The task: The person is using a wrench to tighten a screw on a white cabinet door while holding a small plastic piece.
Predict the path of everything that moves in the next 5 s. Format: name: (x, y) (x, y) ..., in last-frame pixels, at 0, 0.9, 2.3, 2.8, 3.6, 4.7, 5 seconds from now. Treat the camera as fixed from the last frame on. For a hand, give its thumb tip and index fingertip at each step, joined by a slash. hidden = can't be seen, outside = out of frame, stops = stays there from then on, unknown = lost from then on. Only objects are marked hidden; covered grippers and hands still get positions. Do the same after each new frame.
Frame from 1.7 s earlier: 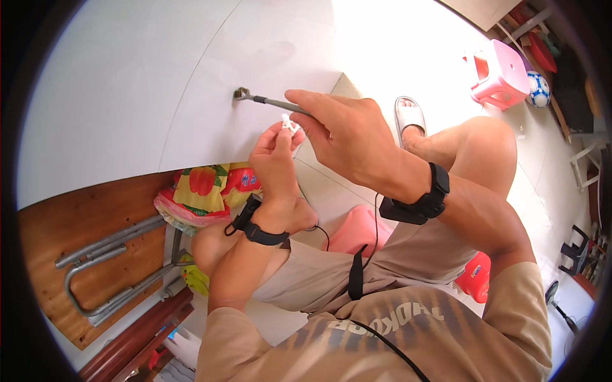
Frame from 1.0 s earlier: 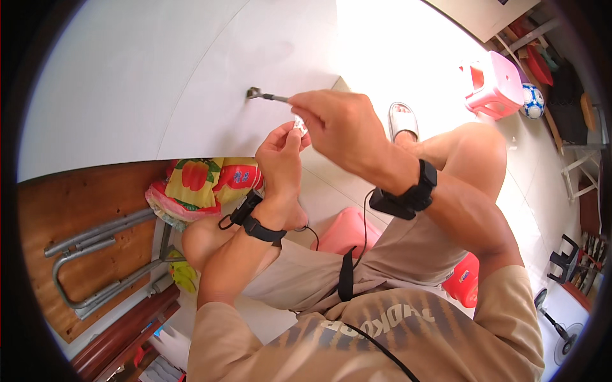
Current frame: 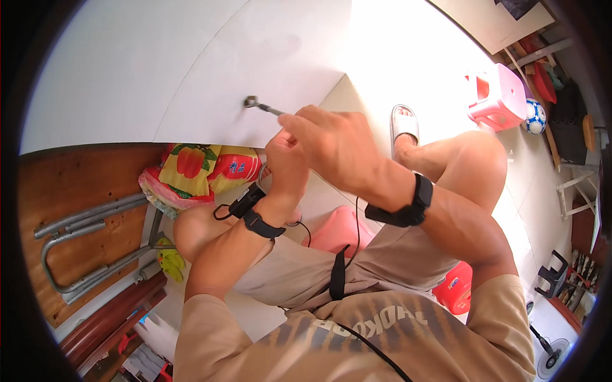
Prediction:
metal wrench-like tool with black grip: (268, 109) (224, 120) (267, 75) (284, 51) (283, 35) (288, 58) (289, 60)
small crumpled white piece: hidden (318, 125) (260, 98) (230, 94) (198, 97) (192, 62) (191, 53)
left hand: (309, 130)/(311, 127) (315, 130)/(316, 123) (258, 102)/(262, 96) (211, 104)/(218, 88) (197, 107)/(199, 97) (216, 121)/(222, 118) (195, 84)/(203, 78)
right hand: (297, 146)/(286, 129) (290, 166)/(253, 142) (334, 108)/(293, 85) (351, 79)/(318, 52) (341, 79)/(315, 48) (337, 98)/(321, 82) (335, 98)/(326, 87)

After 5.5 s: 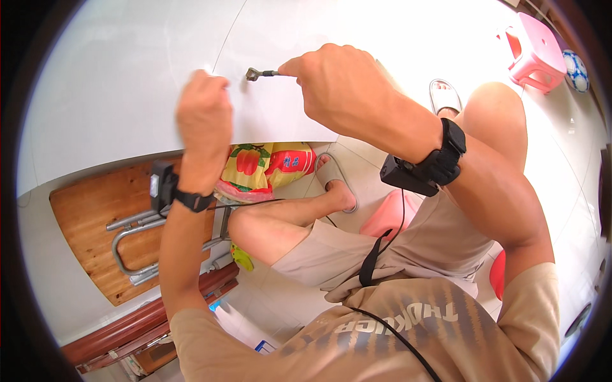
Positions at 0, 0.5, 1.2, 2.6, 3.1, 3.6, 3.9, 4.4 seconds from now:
metal wrench-like tool with black grip: (270, 74) (274, 72) (280, 87) (230, 120) (266, 119) (254, 65) (254, 60) (257, 47)
small crumpled white piece: (210, 73) (222, 69) (230, 133) (252, 151) (227, 134) (252, 119) (241, 96) (260, 111)
left hand: (220, 89)/(224, 85) (226, 92)/(233, 88) (234, 145)/(237, 143) (259, 159)/(260, 159) (237, 143)/(239, 142) (259, 130)/(262, 129) (250, 112)/(254, 109) (258, 126)/(262, 124)
right hand: (319, 89)/(317, 85) (319, 88)/(313, 82) (320, 100)/(317, 95) (276, 136)/(279, 130) (290, 115)/(290, 113) (295, 79)/(286, 69) (298, 73)/(286, 62) (290, 52)/(285, 50)

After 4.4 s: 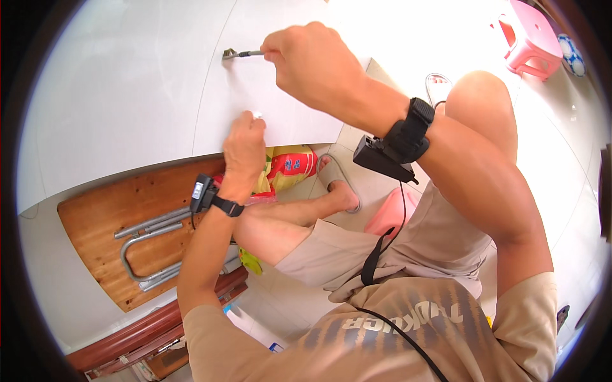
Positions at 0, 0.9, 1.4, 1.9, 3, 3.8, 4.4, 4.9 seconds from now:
metal wrench-like tool with black grip: (247, 53) (256, 84) (249, 65) (254, 52) (272, 44) (284, 35) (270, 14) (274, 17)
small crumpled white piece: (257, 116) (237, 102) (223, 93) hidden (237, 79) (241, 83) (222, 51) (233, 19)
left hand: (256, 130)/(260, 128) (254, 129)/(257, 129) (228, 108)/(231, 107) (249, 109)/(253, 109) (237, 93)/(241, 92) (238, 100)/(242, 100) (218, 67)/(224, 64) (231, 35)/(237, 32)
right hand: (279, 57)/(275, 55) (284, 81)/(278, 79) (284, 74)/(276, 71) (285, 60)/(283, 58) (292, 72)/(288, 72) (301, 60)/(295, 62) (281, 49)/(275, 52) (289, 27)/(291, 32)

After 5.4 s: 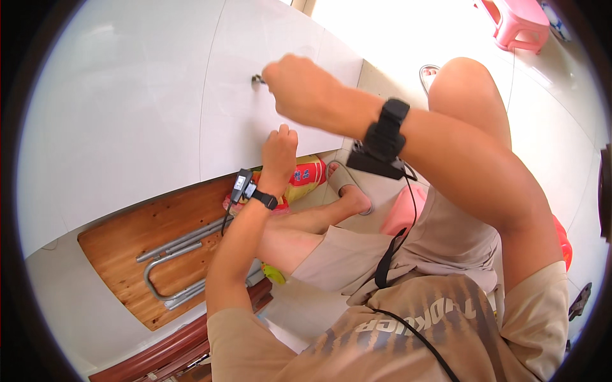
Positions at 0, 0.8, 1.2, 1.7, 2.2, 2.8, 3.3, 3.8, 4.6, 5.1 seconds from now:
metal wrench-like tool with black grip: (261, 79) (277, 88) (278, 64) (262, 89) (266, 37) (233, 6) (237, 48) (261, 21) (273, 59) (272, 33)
small crumpled white piece: (257, 77) (302, 118) (293, 115) (296, 115) (300, 115) (304, 113) (304, 113) (304, 112) (293, 117) (286, 119)
left hand: (288, 140)/(291, 139) (308, 128)/(308, 128) (296, 125)/(295, 126) (296, 123)/(293, 128) (303, 121)/(299, 125) (303, 122)/(302, 123) (303, 122)/(300, 125) (306, 121)/(302, 123) (295, 122)/(292, 127) (288, 123)/(287, 125)
right hand: (283, 94)/(285, 89) (294, 88)/(301, 90) (295, 88)/(302, 91) (283, 97)/(285, 96) (276, 58)/(281, 62) (261, 41)/(263, 38) (260, 66)/(264, 64) (283, 62)/(283, 57) (291, 99)/(293, 90) (282, 50)/(298, 54)

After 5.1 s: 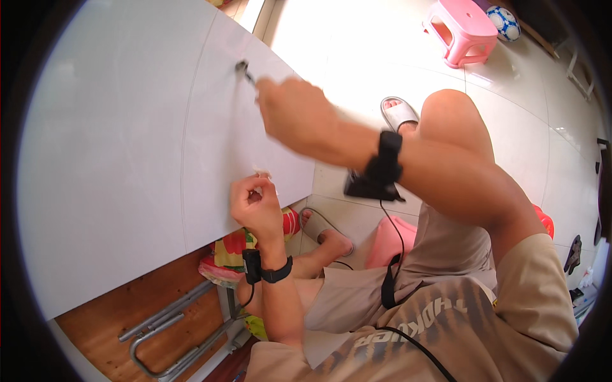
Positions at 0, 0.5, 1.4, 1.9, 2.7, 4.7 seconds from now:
metal wrench-like tool with black grip: (249, 77) (262, 60) (239, 55) (257, 116) hidden (234, 183)
small crumpled white piece: (262, 174) (260, 170) (260, 169) (240, 160) (220, 52) (283, 214)
left hand: (264, 178)/(265, 180) (264, 179)/(265, 181) (264, 175)/(264, 178) (244, 169)/(245, 170) (218, 66)/(221, 63) (283, 222)/(282, 222)
right hand: (260, 98)/(275, 102) (267, 83)/(281, 90) (256, 75)/(264, 76) (294, 147)/(292, 142) (291, 192)/(283, 186) (271, 165)/(273, 162)

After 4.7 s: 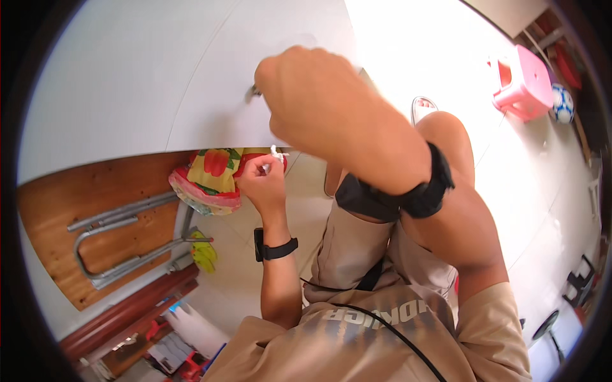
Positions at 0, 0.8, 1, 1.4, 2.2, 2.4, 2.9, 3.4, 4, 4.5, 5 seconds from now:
metal wrench-like tool with black grip: (254, 92) (253, 119) (242, 117) (253, 122) (251, 129) (239, 144) (244, 122) (268, 96) (270, 72) (269, 91) (283, 78)
small crumpled white piece: (277, 154) (237, 125) (237, 130) (236, 129) (263, 130) (277, 152) (237, 130) (280, 139) (247, 95) (293, 146) (290, 138)
left hand: (274, 161)/(273, 161) (242, 136)/(236, 133) (241, 139)/(234, 133) (242, 141)/(237, 136) (265, 145)/(264, 142) (274, 160)/(274, 157) (244, 144)/(242, 142) (278, 151)/(277, 149) (253, 113)/(251, 108) (292, 154)/(290, 150) (286, 150)/(285, 146)
right hand: (301, 91)/(304, 89) (283, 133)/(278, 125) (280, 136)/(271, 125) (282, 138)/(273, 127) (281, 144)/(268, 131) (282, 168)/(260, 151) (279, 138)/(271, 128) (292, 111)/(286, 101) (299, 104)/(292, 90) (293, 107)/(284, 98) (304, 101)/(296, 89)

